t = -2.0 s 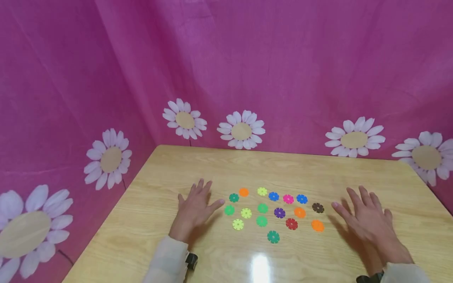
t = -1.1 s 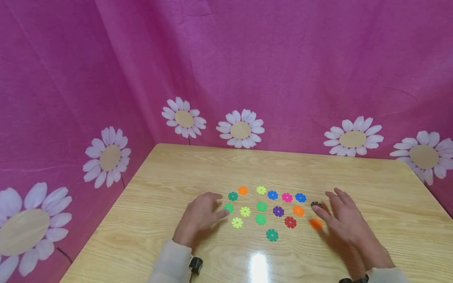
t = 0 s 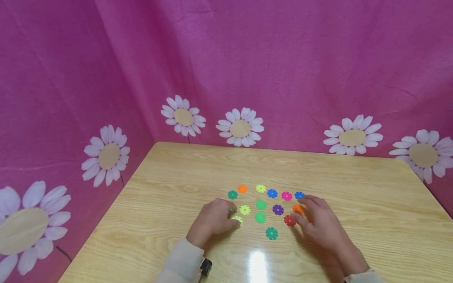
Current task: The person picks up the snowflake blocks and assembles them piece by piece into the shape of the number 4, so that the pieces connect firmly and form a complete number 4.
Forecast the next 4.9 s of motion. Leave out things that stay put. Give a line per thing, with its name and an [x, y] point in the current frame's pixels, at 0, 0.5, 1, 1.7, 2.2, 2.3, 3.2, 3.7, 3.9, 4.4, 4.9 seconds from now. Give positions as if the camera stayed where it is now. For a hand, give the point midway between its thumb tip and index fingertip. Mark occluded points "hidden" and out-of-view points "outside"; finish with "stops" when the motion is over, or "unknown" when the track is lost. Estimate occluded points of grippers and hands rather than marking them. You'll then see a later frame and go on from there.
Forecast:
yellow snowflake block: [237, 221] [237, 221] [238, 221] [238, 220] [236, 218] [236, 217] [239, 213] [243, 213] [246, 215] [250, 218] [255, 220]
dark green snowflake block: [272, 233] [272, 233] [272, 233] [271, 233] [271, 232] [272, 232] [272, 231] [272, 225] [272, 223] [268, 222] [266, 223]
left hand: [237, 218] [240, 218] [241, 220] [241, 218] [240, 217] [240, 217] [242, 214] [247, 214] [250, 215] [254, 217] [256, 219]
right hand: [294, 206] [289, 208] [280, 216] [272, 230] [270, 232] [271, 232] [272, 230] [272, 222] [272, 220] [269, 217] [265, 217]

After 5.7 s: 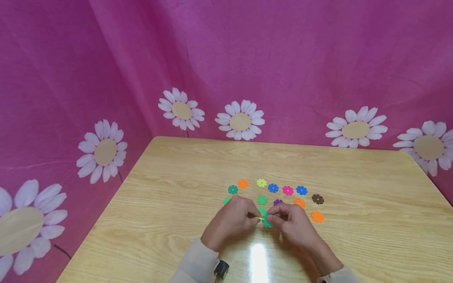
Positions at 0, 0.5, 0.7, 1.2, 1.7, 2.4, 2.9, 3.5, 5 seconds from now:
yellow snowflake block: [258, 219] [261, 219] [259, 218] [246, 212] [240, 210] [238, 210] [238, 210] [242, 209] [249, 212]
dark green snowflake block: [268, 220] [267, 220] [266, 220] [255, 215] [249, 212] [246, 211] [248, 211] [252, 212] [258, 216]
left hand: [260, 216] [259, 217] [258, 217] [249, 213] [244, 211] [242, 210] [243, 211] [246, 212] [251, 214]
right hand: [268, 215] [268, 213] [266, 214] [266, 204] [263, 206] [262, 212] [264, 210] [266, 209] [265, 213]

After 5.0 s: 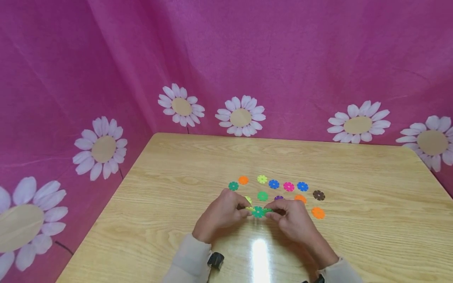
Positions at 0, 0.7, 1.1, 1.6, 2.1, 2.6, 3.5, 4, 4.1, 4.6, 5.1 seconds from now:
dark green snowflake block: [258, 212] [257, 210] [251, 210] [247, 209] [246, 209] [244, 210] [245, 209] [247, 208] stops
light green snowflake block: [267, 210] [265, 209] [260, 212] [257, 211] [255, 211] [253, 211] [255, 211] [257, 211] stops
red snowflake block: hidden hidden hidden hidden [292, 211] [290, 209] [290, 206] [275, 210] [273, 211] stops
left hand: [252, 211] [254, 208] [263, 212] [260, 212] [258, 211] [255, 212] [256, 211] [259, 211] stops
right hand: [265, 210] [264, 209] [261, 211] [272, 207] [293, 200] [289, 207] [288, 203] [274, 205] [273, 205] [270, 206] [269, 207]

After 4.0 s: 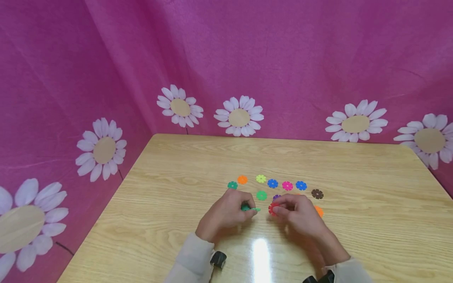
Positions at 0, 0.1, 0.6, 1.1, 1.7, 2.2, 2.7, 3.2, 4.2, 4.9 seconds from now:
left hand: [257, 210] [257, 210] [260, 211] [260, 212] [259, 213] [259, 212] [260, 213] [261, 211] [268, 210] [267, 212]

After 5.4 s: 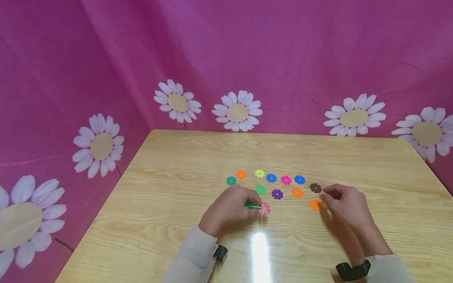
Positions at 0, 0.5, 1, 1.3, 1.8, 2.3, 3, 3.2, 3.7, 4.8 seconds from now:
dark green snowflake block: [248, 204] [248, 204] [246, 204] [246, 204] [247, 204] [250, 205] [250, 205] [250, 206] [249, 206] [237, 207]
light green snowflake block: [256, 207] [255, 206] [253, 206] [253, 207] [254, 207] [257, 207] [257, 208] [257, 208] [256, 208] [243, 209]
red snowflake block: [264, 209] [263, 209] [262, 208] [262, 207] [264, 208] [266, 208] [265, 209] [265, 209] [264, 211] [251, 210]
orange snowflake block: [315, 205] [314, 203] [314, 204] [315, 204] [296, 204] [282, 207] [276, 210] [276, 210] [272, 211] [260, 211]
left hand: [262, 207] [260, 208] [259, 208] [259, 208] [258, 207] [260, 208] [260, 210] [260, 210] [259, 210] [248, 209]
right hand: [319, 191] [312, 200] [312, 204] [312, 202] [294, 200] [281, 207] [276, 209] [275, 210] [272, 210] [276, 192]

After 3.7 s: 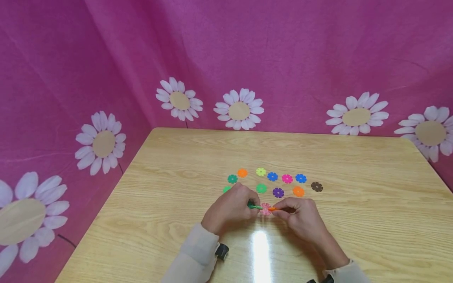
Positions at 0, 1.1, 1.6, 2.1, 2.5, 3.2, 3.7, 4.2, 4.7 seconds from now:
dark green snowflake block: [251, 204] [238, 205] [238, 204] [238, 202] [240, 202] [241, 202] [243, 202] stops
light green snowflake block: [257, 207] [244, 207] [244, 205] [245, 204] [247, 204] [248, 204] [249, 204] stops
red snowflake block: [265, 209] [252, 208] [252, 207] [253, 206] [255, 205] [256, 205] stops
orange snowflake block: [273, 209] [261, 209] [261, 208] [263, 206] [265, 205] [266, 205] stops
purple snowflake block: [278, 193] [277, 192] [278, 194] [281, 198] [280, 203] [277, 206] stops
left hand: [261, 209] [249, 208] [248, 206] [248, 205] [250, 205] stops
right hand: [273, 208] [277, 190] [277, 194] [281, 194] [280, 200] stops

